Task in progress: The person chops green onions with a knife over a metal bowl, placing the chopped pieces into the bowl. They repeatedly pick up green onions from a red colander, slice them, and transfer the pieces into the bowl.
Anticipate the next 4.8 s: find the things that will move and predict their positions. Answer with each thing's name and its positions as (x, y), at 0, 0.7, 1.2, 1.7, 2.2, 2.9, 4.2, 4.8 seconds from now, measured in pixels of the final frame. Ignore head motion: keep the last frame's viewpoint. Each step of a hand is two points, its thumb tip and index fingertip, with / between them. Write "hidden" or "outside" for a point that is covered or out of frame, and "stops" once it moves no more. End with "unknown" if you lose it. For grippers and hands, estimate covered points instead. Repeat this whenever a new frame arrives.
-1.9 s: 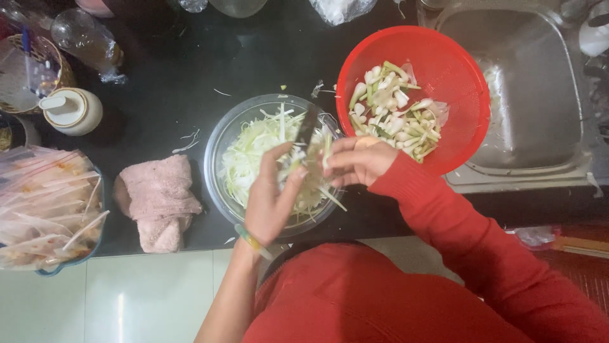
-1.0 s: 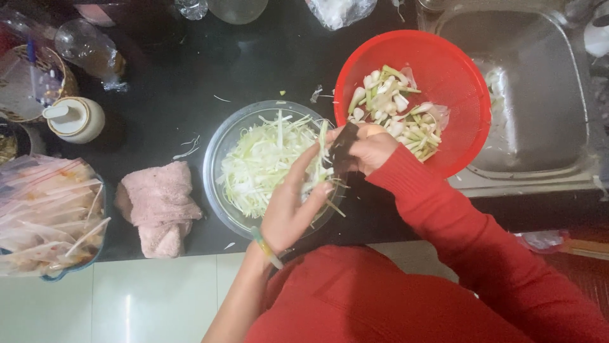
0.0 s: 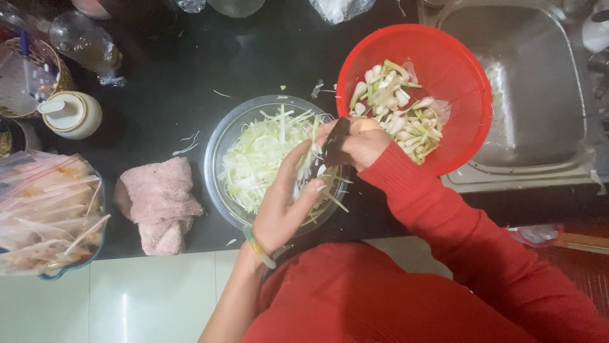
knife with wooden handle: (324, 162) (280, 150) (285, 163) (289, 169) (322, 164) (317, 168) (323, 169) (318, 162)
green onion piece: (315, 141) (299, 168) hidden hidden hidden hidden hidden hidden
green onion piece: hidden hidden (390, 71) (410, 37) (327, 117) (316, 137) stops
left hand: (322, 182)/(309, 143) (300, 177)/(284, 147) (287, 177)/(268, 142) (293, 186)/(278, 146) (322, 187)/(314, 142) (322, 189)/(308, 154) (323, 189)/(309, 145) (322, 181)/(310, 156)
right hand: (317, 143)/(317, 134) (308, 179)/(307, 163) (393, 65)/(386, 66) (405, 38)/(408, 35) (323, 121)/(320, 110) (322, 165)/(318, 144) (319, 143)/(323, 128) (315, 161)/(310, 146)

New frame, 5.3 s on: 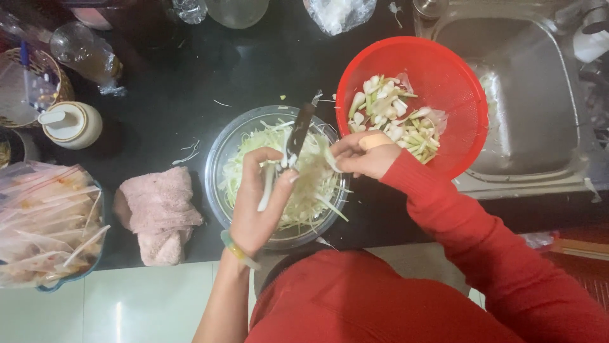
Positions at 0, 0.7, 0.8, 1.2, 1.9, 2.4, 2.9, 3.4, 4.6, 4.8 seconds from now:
knife with wooden handle: (290, 155) (299, 151) (293, 154) (326, 164) (329, 169) (315, 166) (277, 176) (260, 189) (259, 179) (283, 180)
green onion piece: (331, 159) (318, 172) (325, 166) (319, 140) (319, 144) (329, 180) hidden hidden hidden hidden
left hand: (295, 174)/(286, 157) (302, 169)/(289, 137) (297, 169)/(286, 139) (326, 186)/(314, 143) (326, 193)/(317, 149) (315, 179)/(299, 146) (276, 172)/(262, 150) (263, 175)/(238, 146) (266, 191)/(254, 159) (286, 192)/(284, 158)
right hand: (336, 167)/(329, 153) (325, 180)/(317, 169) (330, 174)/(322, 162) (325, 145)/(324, 134) (326, 154)/(323, 136) (332, 185)/(321, 172) (325, 172)/(321, 157) (302, 191)/(306, 186) (414, 90)/(413, 92) (407, 89)/(406, 82)

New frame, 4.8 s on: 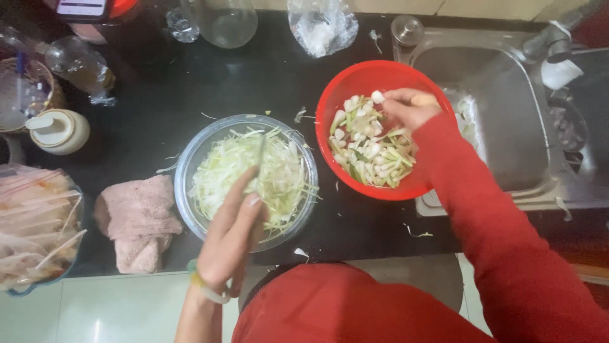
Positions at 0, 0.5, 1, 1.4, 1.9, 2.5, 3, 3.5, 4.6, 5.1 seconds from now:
knife with wooden handle: (256, 186) (277, 193) (267, 196) (274, 184) (282, 182) (268, 175) (283, 181) (278, 183) (259, 182) (279, 181)
green onion piece: (378, 97) (301, 169) (289, 168) (287, 180) (282, 166) (286, 187) (288, 162) (279, 160) (282, 162) (283, 171)
left hand: (257, 196)/(260, 166) (267, 198)/(288, 164) (258, 202)/(279, 171) (275, 200)/(268, 167) (282, 201)/(271, 166) (274, 188)/(262, 159) (287, 197)/(271, 163) (280, 198)/(269, 166) (255, 193)/(259, 175) (277, 193)/(272, 165)
right hand: (383, 107)/(382, 100) (307, 166)/(300, 153) (294, 170)/(287, 162) (282, 168)/(269, 148) (283, 158)/(280, 144) (288, 187)/(280, 177) (288, 166)/(288, 157) (282, 163)/(281, 153) (284, 162)/(282, 154) (291, 170)/(289, 160)

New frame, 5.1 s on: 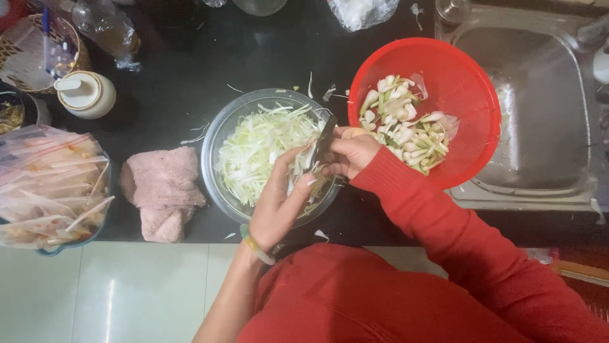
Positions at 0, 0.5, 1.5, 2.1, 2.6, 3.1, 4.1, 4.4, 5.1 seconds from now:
knife with wooden handle: (313, 162) (326, 162) (286, 171) (283, 169) (300, 167) (314, 163) (269, 167) (270, 167) (287, 160)
green onion piece: hidden hidden hidden hidden hidden hidden hidden (382, 88) (311, 141)
left hand: (311, 174)/(305, 145) (320, 180)/(317, 156) (284, 180)/(291, 161) (279, 166)/(297, 150) (298, 174)/(301, 154) (315, 177)/(302, 144) (267, 173)/(250, 143) (271, 177)/(255, 139) (276, 163)/(301, 137)
right hand: (321, 152)/(320, 141) (330, 157)/(341, 148) (309, 169)/(307, 153) (303, 164)/(300, 161) (316, 163)/(316, 162) (318, 158)/(328, 149) (322, 145)/(321, 137) (391, 90)/(388, 91) (316, 148)/(314, 137)

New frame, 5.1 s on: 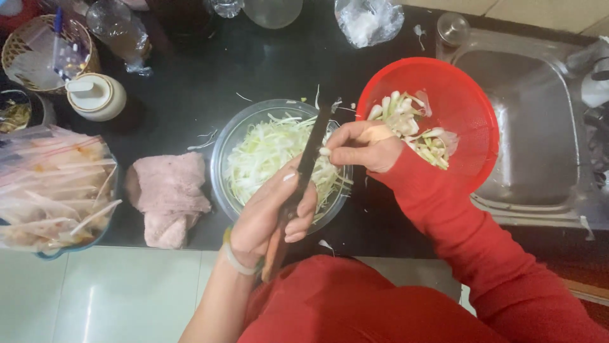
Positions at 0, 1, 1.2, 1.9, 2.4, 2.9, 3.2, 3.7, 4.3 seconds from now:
knife with wooden handle: (305, 170) (316, 162) (322, 164) (318, 166) (330, 179) (335, 180) (337, 182) (311, 176) (293, 180)
green onion piece: (324, 152) (328, 170) (327, 171) (327, 174) (326, 159) (328, 155) (330, 158) (332, 183) hidden
left hand: (297, 172)/(319, 147) (319, 183)/(312, 147) (326, 186)/(314, 147) (324, 185)/(312, 149) (331, 195)/(316, 156) (336, 197)/(325, 156) (334, 202)/(326, 167) (316, 193)/(308, 168) (303, 193)/(281, 164)
right hand: (329, 159)/(327, 147) (330, 158)/(315, 138) (329, 165)/(319, 144) (330, 176)/(327, 169) (332, 173)/(327, 166) (329, 162)/(328, 150) (333, 171)/(328, 160) (338, 189)/(328, 176) (337, 241)/(339, 234)

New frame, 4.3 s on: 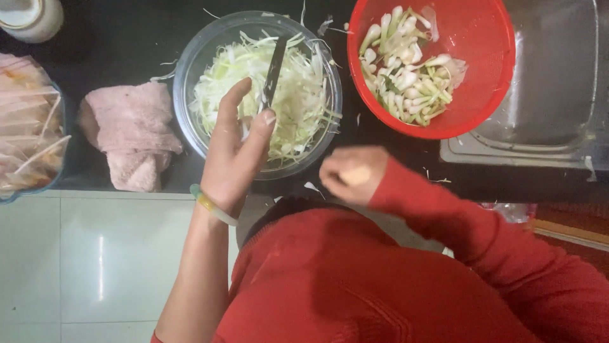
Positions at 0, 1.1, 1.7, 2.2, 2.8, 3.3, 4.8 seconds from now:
knife with wooden handle: (265, 107) (243, 99) (219, 95) (263, 94) (283, 98) (346, 91) (305, 85)
green onion piece: hidden hidden hidden hidden outside (338, 48) (316, 95)
thin onion scraps: (304, 12) (306, 13) (289, 14) hidden hidden hidden hidden
left hand: (275, 119)/(252, 89) (248, 113)/(236, 88) (225, 105)/(214, 81) (269, 101)/(237, 71) (292, 111)/(266, 73) (345, 123)/(335, 63) (306, 106)/(292, 64)
right hand: (322, 181)/(324, 175) (321, 7)/(316, 5) (295, 13)/(290, 16) outside/(461, 2) (436, 13)/(434, 11) (335, 55)/(337, 46) (322, 107)/(318, 89)

